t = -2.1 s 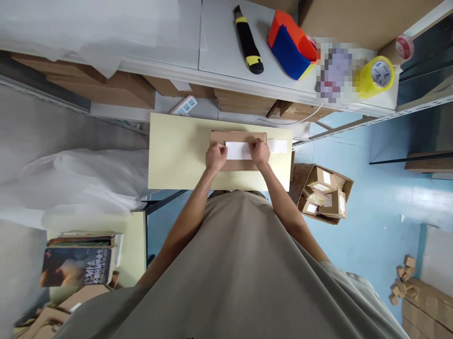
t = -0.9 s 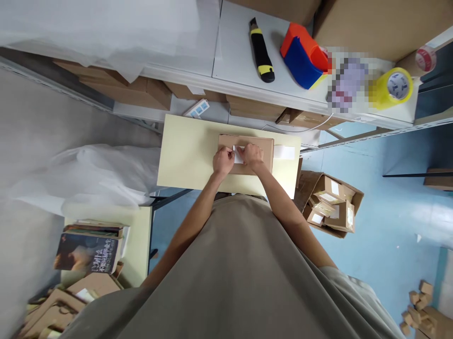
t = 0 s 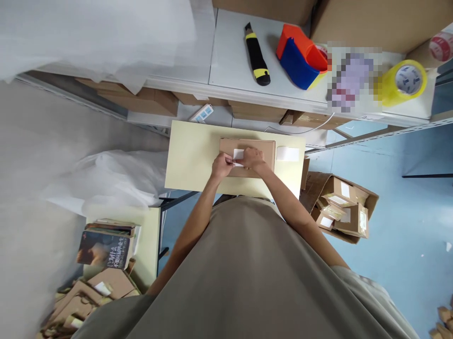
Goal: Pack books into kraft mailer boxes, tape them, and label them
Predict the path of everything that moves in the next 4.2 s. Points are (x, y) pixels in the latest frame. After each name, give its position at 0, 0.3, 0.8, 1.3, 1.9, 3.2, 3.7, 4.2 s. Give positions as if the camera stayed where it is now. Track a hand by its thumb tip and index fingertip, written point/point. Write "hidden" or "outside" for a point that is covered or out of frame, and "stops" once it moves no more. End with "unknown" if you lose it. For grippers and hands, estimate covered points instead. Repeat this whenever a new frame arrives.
kraft mailer box with white label: (247, 158) (247, 158) (246, 158) (257, 172) (263, 184) (346, 231) (339, 224) (332, 226)
left hand: (234, 165)/(233, 161) (233, 164)/(232, 160) (227, 166)/(216, 165) (229, 173)/(227, 173) (249, 193)/(245, 189) (351, 240)/(341, 231) (346, 238)/(335, 227) (336, 239)/(330, 231)
right hand: (232, 158)/(243, 160) (235, 149)/(242, 156) (271, 167)/(273, 173) (293, 179)/(284, 170) (298, 194)/(291, 183) (384, 250)/(375, 244) (373, 243)/(363, 237) (361, 233)/(350, 227)

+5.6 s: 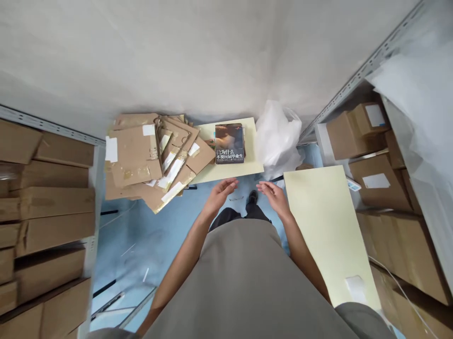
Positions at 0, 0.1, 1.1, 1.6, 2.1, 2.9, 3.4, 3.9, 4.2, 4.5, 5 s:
dark paperback book with Chinese title: (229, 143) (229, 143) (230, 146) (260, 144) (310, 193) (351, 212) (371, 214) (363, 222) (362, 223) (358, 216) (359, 222)
left hand: (237, 183)/(237, 180) (232, 170)/(233, 169) (217, 152)/(216, 155) (229, 144)/(239, 144) (285, 185)/(292, 184) (362, 212)/(349, 208) (363, 231)/(366, 224) (387, 211)/(368, 209) (381, 216)/(362, 211) (379, 221)/(362, 216) (367, 237)/(372, 231)
right hand: (262, 184)/(258, 183) (258, 168)/(254, 170) (236, 152)/(238, 158) (252, 161)/(256, 165) (312, 217)/(309, 213) (384, 245)/(370, 235) (383, 220)/(372, 219) (410, 255)/(388, 240) (405, 256)/(385, 241) (391, 245)/(381, 235) (389, 239)/(375, 233)

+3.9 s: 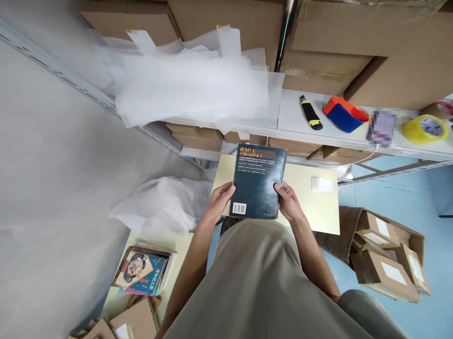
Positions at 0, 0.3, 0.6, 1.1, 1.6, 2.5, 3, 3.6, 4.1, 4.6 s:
dark paperback book with Chinese title: (258, 182) (259, 183) (253, 183) (257, 187) (257, 190) (260, 197) (255, 200) (259, 196) (252, 192) (251, 191)
left hand: (236, 185)/(241, 185) (240, 190)/(241, 190) (244, 192)/(245, 193) (259, 204)/(258, 191) (239, 195)/(242, 192) (240, 193)/(241, 189) (236, 194)/(235, 191) (235, 199)/(239, 187) (229, 191)/(229, 200) (228, 192)/(230, 185)
right hand: (275, 184)/(268, 183) (276, 187)/(269, 183) (269, 187)/(269, 176) (262, 189)/(262, 187) (272, 192)/(269, 189) (274, 203)/(269, 190) (278, 195)/(273, 185) (281, 195)/(277, 183) (274, 194)/(276, 196) (277, 190)/(272, 182)

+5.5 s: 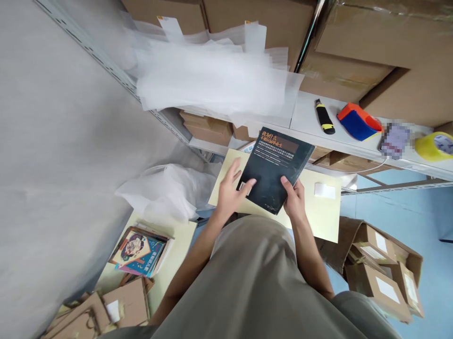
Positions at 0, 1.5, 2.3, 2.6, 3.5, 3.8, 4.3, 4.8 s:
dark paperback book with Chinese title: (275, 169) (239, 174) stops
white foam wrap sheet: hidden hidden (148, 186) (146, 192) (151, 169) (205, 171) (257, 182) (263, 181)
left hand: (256, 181)/(241, 156) (232, 174)/(233, 173) (159, 196)/(137, 190) (138, 209)/(130, 205) (159, 181)/(154, 161) (212, 183)/(218, 167) (260, 192)/(264, 182) (263, 197)/(266, 192)
right hand: (283, 177)/(279, 173) (243, 169)/(245, 171) (187, 179)/(189, 177) (162, 204)/(158, 207) (176, 184)/(181, 185) (220, 181)/(221, 188) (271, 192)/(267, 194) (269, 197)/(267, 185)

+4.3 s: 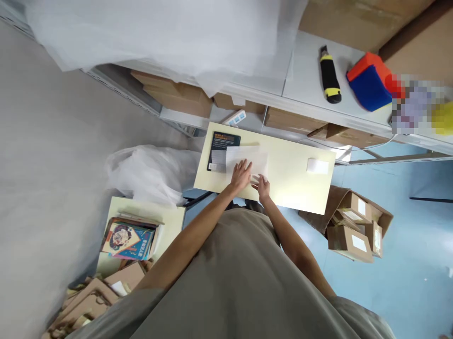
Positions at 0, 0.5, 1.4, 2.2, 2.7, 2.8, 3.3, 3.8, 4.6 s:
dark paperback book with Chinese title: (224, 153) (224, 153) (224, 153) (224, 153) (224, 153) (223, 154) (223, 153) (204, 146) (283, 171)
white foam wrap sheet: (244, 163) (251, 162) (266, 167) (263, 168) (262, 168) (261, 168) (260, 170) (265, 170) (265, 170)
left hand: (248, 175)/(252, 162) (252, 179)/(255, 173) (236, 176)/(230, 166) (231, 173)/(229, 165) (212, 161)/(211, 153) (210, 161)/(208, 154) (213, 154)/(209, 160) (195, 148)/(192, 151) (279, 172)/(269, 176)
right hand: (260, 174)/(257, 175) (259, 179)/(256, 166) (300, 180)/(297, 182) (294, 177)/(294, 175) (230, 172)/(228, 171) (231, 173)/(229, 171) (231, 172)/(232, 170) (232, 171)/(232, 170) (294, 177)/(293, 177)

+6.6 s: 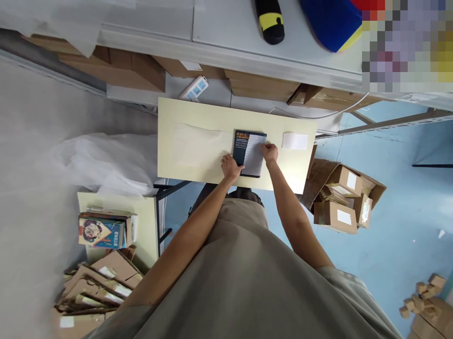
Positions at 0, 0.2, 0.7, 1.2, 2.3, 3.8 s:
dark paperback book with Chinese title: (249, 153) (246, 153) (241, 152) (223, 148) (212, 146) (206, 138)
white foam wrap sheet: (225, 149) (225, 149) (220, 145) (208, 145) (206, 144) (208, 140)
left hand: (244, 165)/(233, 155) (242, 166)/(233, 153) (248, 172)/(242, 160) (222, 167)/(224, 155) (188, 144)/(180, 137) (214, 156)/(212, 143)
right hand: (260, 144)/(264, 146) (257, 144)/(261, 145) (251, 140)/(257, 135) (231, 138)/(230, 136) (219, 151)/(229, 140) (214, 143)/(215, 148)

